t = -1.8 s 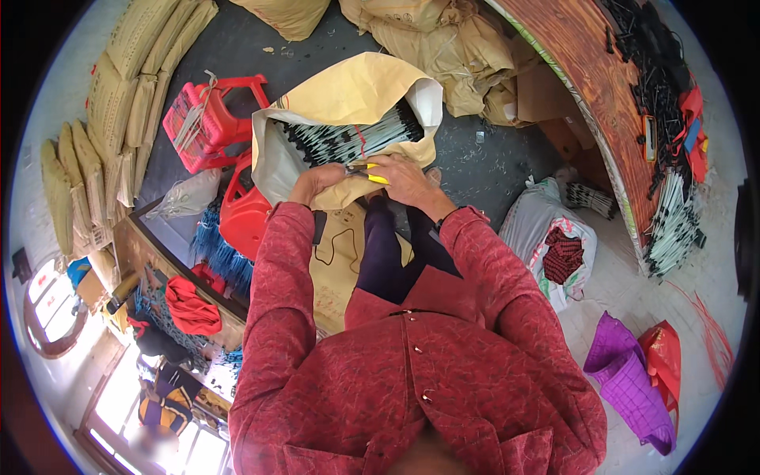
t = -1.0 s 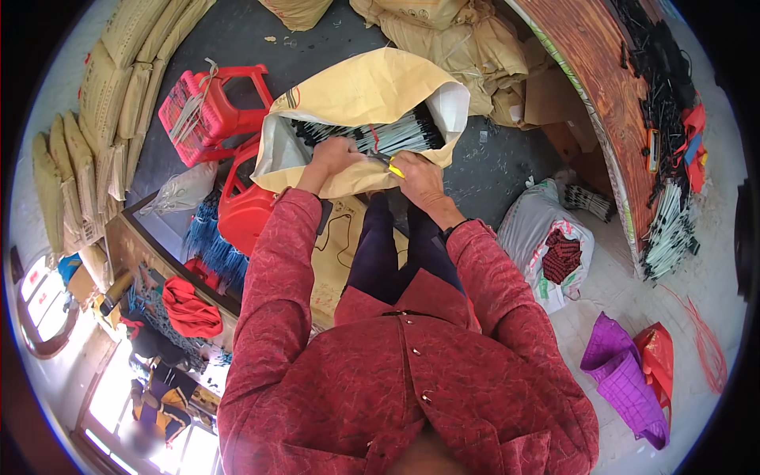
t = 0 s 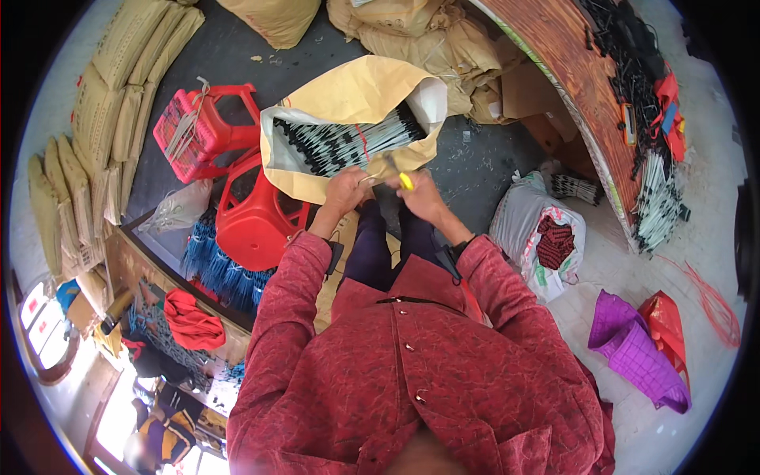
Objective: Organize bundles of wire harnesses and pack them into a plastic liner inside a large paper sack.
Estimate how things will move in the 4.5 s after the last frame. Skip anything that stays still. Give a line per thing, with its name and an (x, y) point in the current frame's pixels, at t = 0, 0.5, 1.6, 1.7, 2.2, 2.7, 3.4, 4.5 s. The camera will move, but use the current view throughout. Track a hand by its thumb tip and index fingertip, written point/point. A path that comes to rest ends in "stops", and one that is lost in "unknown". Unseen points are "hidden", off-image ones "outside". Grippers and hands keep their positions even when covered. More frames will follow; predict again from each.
yellow-handled pliers: (401, 176) (395, 203) (386, 215) (385, 215) (376, 215) (383, 217) (387, 214) (348, 62)
left hand: (371, 182)/(366, 182) (372, 187)/(373, 178) (371, 192)/(371, 187) (371, 192)/(371, 187) (373, 196)/(373, 194) (374, 198)/(373, 196) (374, 197)/(374, 195) (381, 210)/(380, 209)
right hand: (402, 186)/(393, 176) (389, 217)/(380, 206) (374, 223)/(369, 213) (373, 223)/(369, 213) (365, 226)/(367, 226) (375, 225)/(376, 225) (377, 221)/(376, 223) (353, 80)/(357, 73)

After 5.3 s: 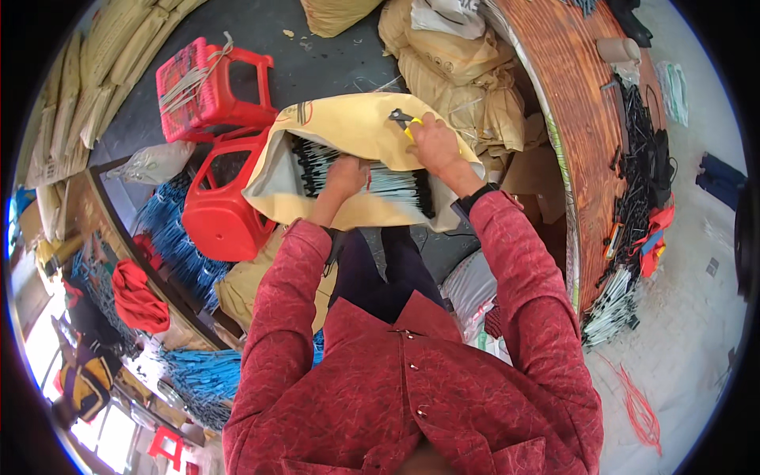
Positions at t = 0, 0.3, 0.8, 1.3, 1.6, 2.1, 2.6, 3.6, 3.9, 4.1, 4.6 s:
yellow-handled pliers: (410, 125) (414, 140) (425, 105) (388, 130) (438, 113) (426, 233) (391, 218) (385, 241) (382, 233) (383, 229) (385, 235)
large tan paper sack with white liner: (363, 163) (368, 161) (365, 158) (336, 152) (383, 141) (377, 157) (359, 142) stops
left hand: (366, 168)/(363, 164) (382, 158)/(380, 142) (390, 140)/(372, 106) (372, 136)/(362, 117) (388, 137)/(383, 123) (368, 173)/(367, 149) (358, 196)/(352, 196) (361, 214)/(354, 213) (363, 211)/(351, 208) (367, 208)/(363, 198) (365, 222)/(363, 234)
right hand: (418, 145)/(419, 132) (426, 152)/(422, 144) (423, 117)/(430, 110) (412, 136)/(415, 125) (441, 131)/(441, 121) (422, 247)/(418, 241) (377, 225)/(379, 223) (374, 231)/(380, 233) stops

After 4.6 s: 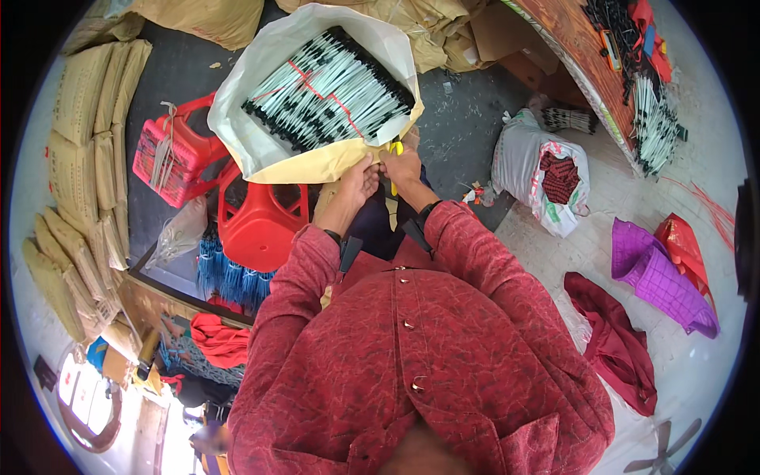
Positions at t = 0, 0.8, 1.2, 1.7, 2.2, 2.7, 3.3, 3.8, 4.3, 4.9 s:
yellow-handled pliers: (395, 154) (393, 182) (387, 182) (381, 180) (381, 178) (382, 179) (405, 192) (414, 164) (416, 159) (382, 126)
large tan paper sack with white liner: (317, 96) (319, 95) (319, 95) (320, 94) (320, 94) (322, 93) (343, 85) (335, 88) (326, 88) (324, 90)
left hand: (370, 154)/(376, 165) (361, 149)/(368, 160) (360, 148)/(368, 159) (361, 148)/(372, 157) (363, 153)/(365, 154) (366, 155)/(366, 159) (393, 151)/(394, 158) (382, 137)/(386, 143) (374, 140)/(378, 147) (376, 142)/(378, 149)
right hand: (382, 151)/(386, 154) (390, 195)/(385, 193) (383, 195)/(381, 196) (383, 196)/(385, 193) (384, 193)/(388, 191) (383, 198)/(387, 195) (392, 188)/(391, 186) (403, 164)/(401, 166) (413, 164)/(406, 169) (394, 140)/(380, 136)

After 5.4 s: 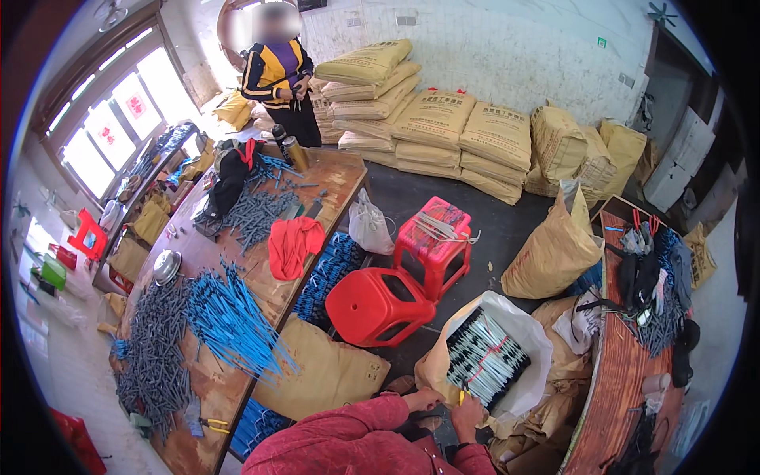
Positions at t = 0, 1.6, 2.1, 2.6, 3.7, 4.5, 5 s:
yellow-handled pliers: (462, 395) (470, 394) (461, 401) (569, 293) (465, 400) (449, 397) (448, 402)
right hand: (457, 405)/(466, 397) (468, 400)/(474, 399) (462, 407)/(464, 405) (555, 295)/(556, 297) (456, 405)/(462, 395) (444, 405)/(447, 400) (443, 410)/(445, 404)

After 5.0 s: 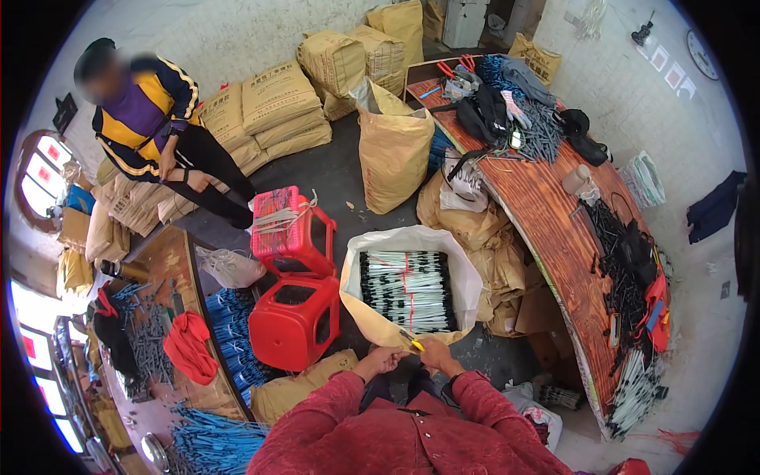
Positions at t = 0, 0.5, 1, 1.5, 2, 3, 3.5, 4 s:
yellow-handled pliers: (414, 342) (423, 325) (425, 367) (421, 364) stops
right hand: (418, 351)/(415, 345) (419, 337)/(415, 327) (433, 378)/(421, 372) (428, 375)/(416, 367) (424, 375)/(418, 370) (422, 376)/(419, 373) (427, 375)/(426, 372) (428, 374)/(427, 371)

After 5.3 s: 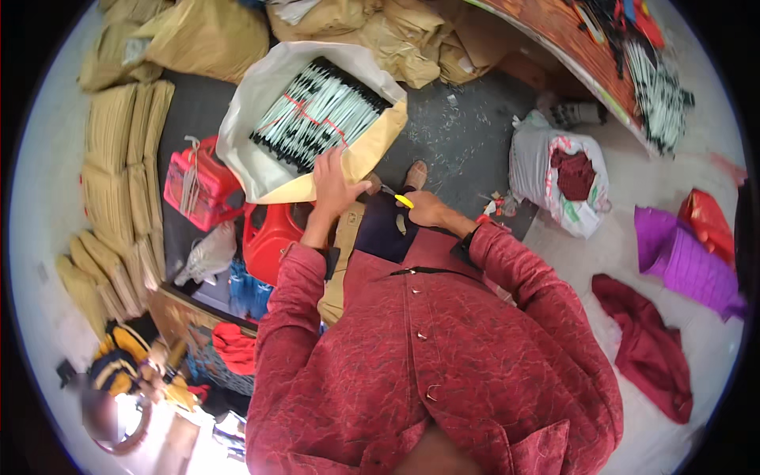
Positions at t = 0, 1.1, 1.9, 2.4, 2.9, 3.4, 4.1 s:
yellow-handled pliers: (401, 198) (382, 189) (384, 190) (395, 207) (396, 200) stops
left hand: (365, 177)/(346, 152) (368, 177)/(364, 174) (366, 182)/(367, 193) (365, 184)/(364, 183) (369, 184)/(365, 181) (368, 184)/(365, 180) (373, 185)/(372, 182)
right hand: (411, 211)/(401, 203) (367, 178)/(367, 183) (372, 179)/(373, 190) (398, 219)/(390, 212) (411, 211)/(404, 203) (408, 213)/(400, 207) (409, 208)/(407, 205)

